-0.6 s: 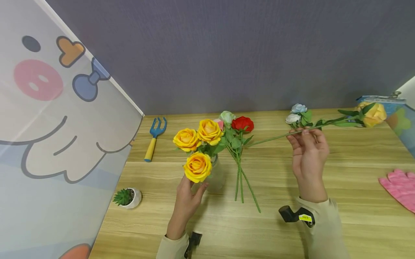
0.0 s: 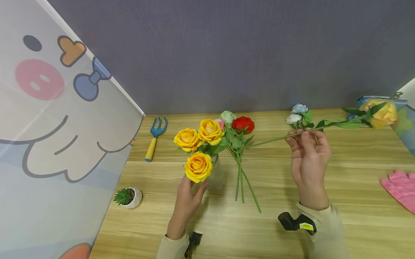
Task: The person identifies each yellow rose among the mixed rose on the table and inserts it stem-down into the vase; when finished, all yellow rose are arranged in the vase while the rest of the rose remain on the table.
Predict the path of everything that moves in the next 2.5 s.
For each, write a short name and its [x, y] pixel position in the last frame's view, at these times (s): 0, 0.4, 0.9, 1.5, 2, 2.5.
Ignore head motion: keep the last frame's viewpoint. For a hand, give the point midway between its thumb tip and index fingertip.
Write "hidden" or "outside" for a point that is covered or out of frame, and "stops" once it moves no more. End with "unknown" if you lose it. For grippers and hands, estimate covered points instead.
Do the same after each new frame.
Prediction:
long-stemmed yellow rose: [341, 122] [345, 124] [350, 128] [336, 133] [322, 126] [298, 113]
right hand: [309, 131] [307, 134] [305, 139] [289, 145] [273, 142] [250, 141]

